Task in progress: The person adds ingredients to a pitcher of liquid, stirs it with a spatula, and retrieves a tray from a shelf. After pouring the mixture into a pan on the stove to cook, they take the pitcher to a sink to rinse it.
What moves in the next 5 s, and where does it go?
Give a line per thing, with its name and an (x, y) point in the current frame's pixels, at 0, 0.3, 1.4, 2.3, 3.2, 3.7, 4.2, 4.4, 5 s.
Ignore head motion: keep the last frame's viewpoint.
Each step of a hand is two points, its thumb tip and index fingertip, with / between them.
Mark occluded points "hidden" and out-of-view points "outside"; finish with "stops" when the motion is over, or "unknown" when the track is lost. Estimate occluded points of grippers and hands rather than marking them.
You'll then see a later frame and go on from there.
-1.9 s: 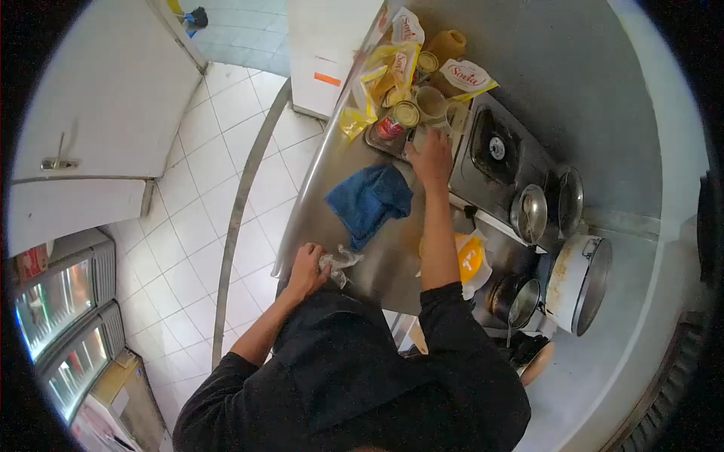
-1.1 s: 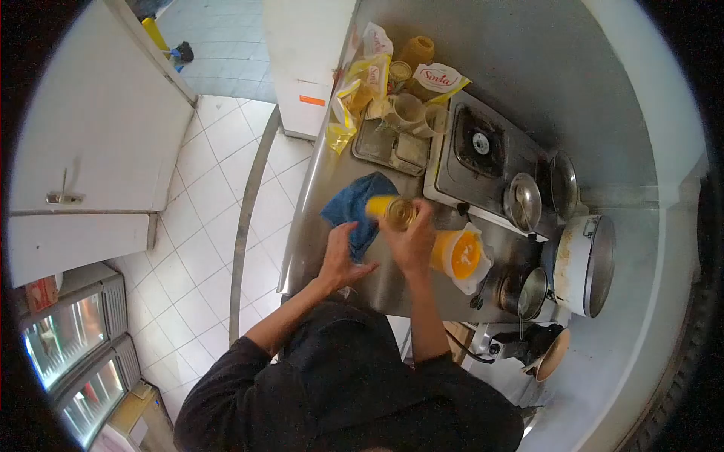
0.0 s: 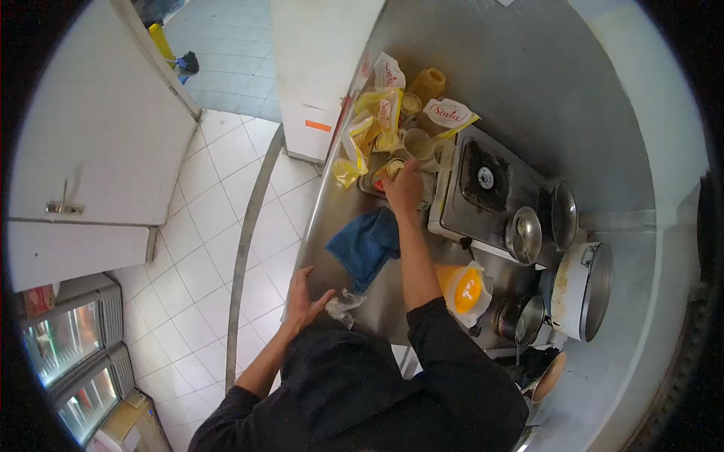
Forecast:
red and yellow can: (389, 174) (393, 175) (393, 175) (393, 175) (384, 170) (441, 113) (418, 90) (412, 104) (412, 106)
red and yellow can: (409, 107) (410, 105) (413, 97) (383, 312) (327, 289) stops
left hand: (330, 291)/(311, 269) (315, 286)/(294, 267) (308, 295)/(292, 278) (375, 327)/(377, 297) (340, 299)/(323, 275) (337, 294)/(322, 269) stops
right hand: (385, 170)/(407, 166) (411, 104)/(419, 97) (412, 99)/(420, 82) (386, 323)/(389, 300) (374, 169)/(401, 165) (436, 118)/(470, 105) (413, 88)/(431, 75) (410, 99)/(425, 87) (419, 93)/(426, 85)

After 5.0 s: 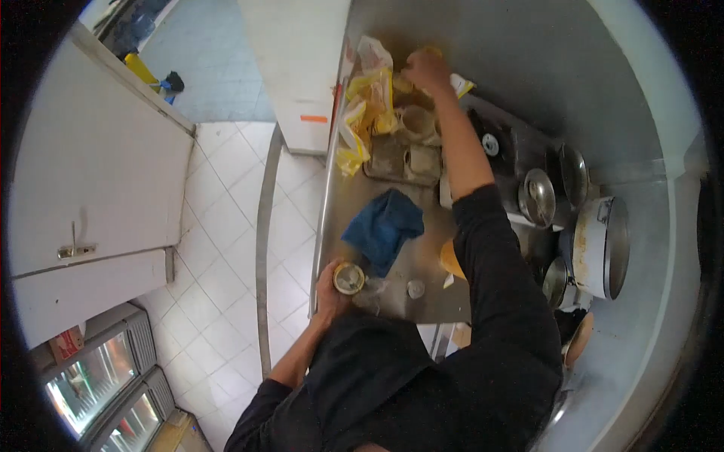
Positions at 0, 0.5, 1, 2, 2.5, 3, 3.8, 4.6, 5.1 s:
red and yellow can: (348, 279) (383, 281) (421, 298) (469, 265) (464, 273) (476, 272) (476, 276) (465, 268) (443, 277)
small white plastic spoon: hidden hidden (451, 315) (524, 284) (508, 302) (504, 288) (504, 295) (510, 282) (485, 304)
left hand: (357, 283)/(340, 262) (395, 292)/(384, 267) (438, 312)/(438, 293) (482, 288)/(491, 267) (475, 296)/(486, 276) (486, 294)/(498, 276) (485, 296)/(498, 279) (478, 290)/(485, 270) (457, 299)/(460, 280)
right hand: (408, 70)/(414, 60) (412, 286)/(416, 275) (454, 328)/(454, 322) (530, 299)/(532, 294) (511, 319)/(515, 317) (520, 289)/(514, 288) (501, 303)/(504, 300) (510, 298)/(512, 295) (490, 315)/(492, 307)

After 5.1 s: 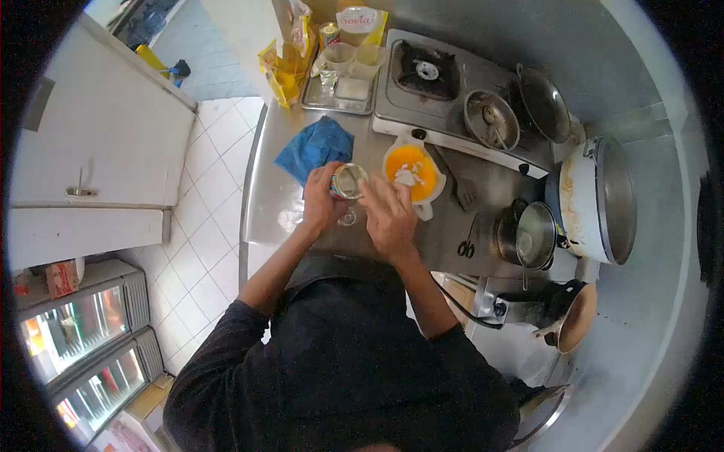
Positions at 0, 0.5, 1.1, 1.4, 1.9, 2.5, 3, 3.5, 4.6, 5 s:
red and yellow can: (348, 182) (284, 198) (292, 178) (293, 151) (315, 78) (317, 85) stops
round metal can lid: (347, 217) (342, 221) (276, 171) (286, 143) (311, 71) (317, 73) stops
crumpled clear plastic wrapper: (291, 216) (291, 216) (291, 216) (291, 216) (291, 216) (303, 211) (324, 228) (276, 265) (242, 259) (228, 257)
small paper scrap: (388, 212) (388, 212) (388, 212) (388, 212) (388, 212) (369, 218) (326, 234) hidden hidden hidden
left hand: (352, 197)/(343, 166) (287, 206)/(270, 183) (282, 189)/(274, 160) (287, 158)/(279, 133) (318, 78)/(301, 65) (301, 197)/(303, 168) (317, 223)/(322, 232) (272, 253)/(280, 264) (222, 254)/(236, 257) (215, 251)/(226, 251)
right hand: (370, 199)/(369, 186) (338, 221)/(348, 206) (268, 184)/(276, 173) (270, 146)/(280, 135) (334, 211)/(344, 210) (363, 216)/(370, 218) (319, 237)/(325, 237) (405, 253)/(408, 254) (317, 260)/(317, 253) (365, 239)/(370, 240)

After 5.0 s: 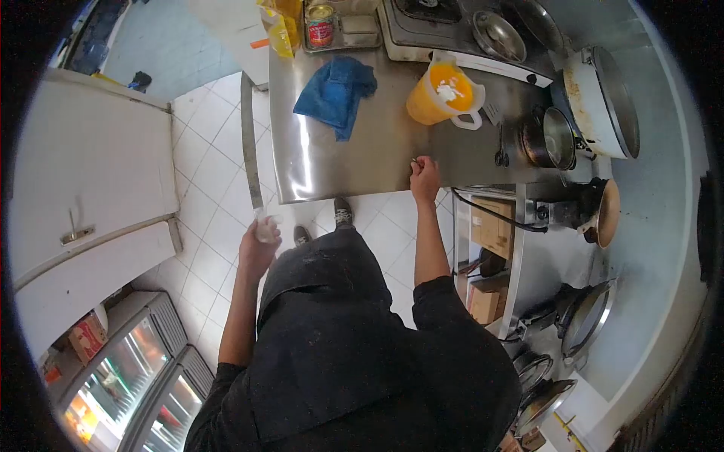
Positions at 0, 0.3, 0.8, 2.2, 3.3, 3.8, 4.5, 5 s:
crumpled clear plastic wrapper: (267, 228) (273, 226) (298, 205) (171, 102) hidden hidden hidden hidden
left hand: (257, 221)/(271, 217) (264, 215)/(279, 213) (286, 196)/(303, 196) (130, 82)/(137, 85) (166, 0)/(168, 6) outside outside outside
right hand: (416, 163)/(420, 163) (414, 160)/(417, 160) (338, 189)/(339, 186) (212, 89)/(222, 88) (195, 12)/(196, 16) outside unknown

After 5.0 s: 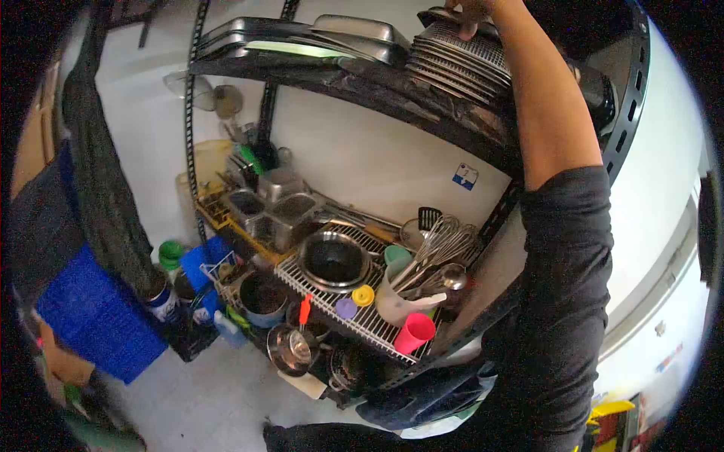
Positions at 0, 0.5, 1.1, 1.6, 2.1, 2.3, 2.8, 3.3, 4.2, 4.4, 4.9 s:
rectangular metal tray: (458, 19) (415, 19) (392, 8) outside (640, 323) (636, 391) outside (554, 388) (491, 238) (450, 218) (413, 197)
left hand: (238, 437)/(241, 440) (219, 382)/(221, 387) (216, 385)/(213, 389) (214, 378)/(212, 382) (274, 398)/(274, 396) (299, 422)/(298, 421) (486, 440)/(481, 446) (549, 354)/(549, 367) (490, 244)/(485, 245) (459, 227)/(455, 230) (429, 196)/(424, 200)
right hand: (469, 38)/(460, 13) (455, 45)/(433, 11) (448, 1)/outside outside unknown

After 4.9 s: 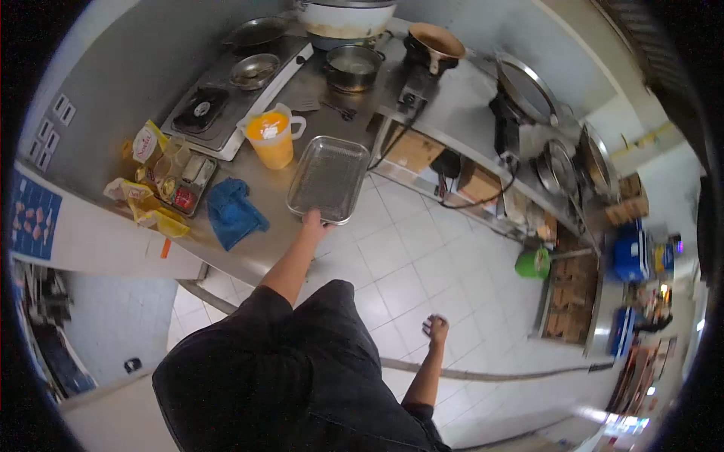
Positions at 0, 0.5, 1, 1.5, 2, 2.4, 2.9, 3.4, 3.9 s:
rectangular metal tray: (329, 180) (321, 136) stops
left hand: (328, 208)/(324, 203) (350, 158)/(340, 159) (334, 187)/(339, 204) (335, 276)/(342, 287) (328, 273)/(332, 281) (329, 263)/(330, 271) (331, 258)/(328, 263) (324, 225)/(327, 234) (304, 145)/(300, 153)
right hand: (433, 316)/(433, 315) (420, 135)/(419, 140) (410, 102)/(415, 109) (411, 106)/(413, 108) (413, 110)/(414, 112) (416, 100)/(416, 102) (428, 106)/(432, 111) (434, 61)/(433, 68) (401, 98)/(404, 103)

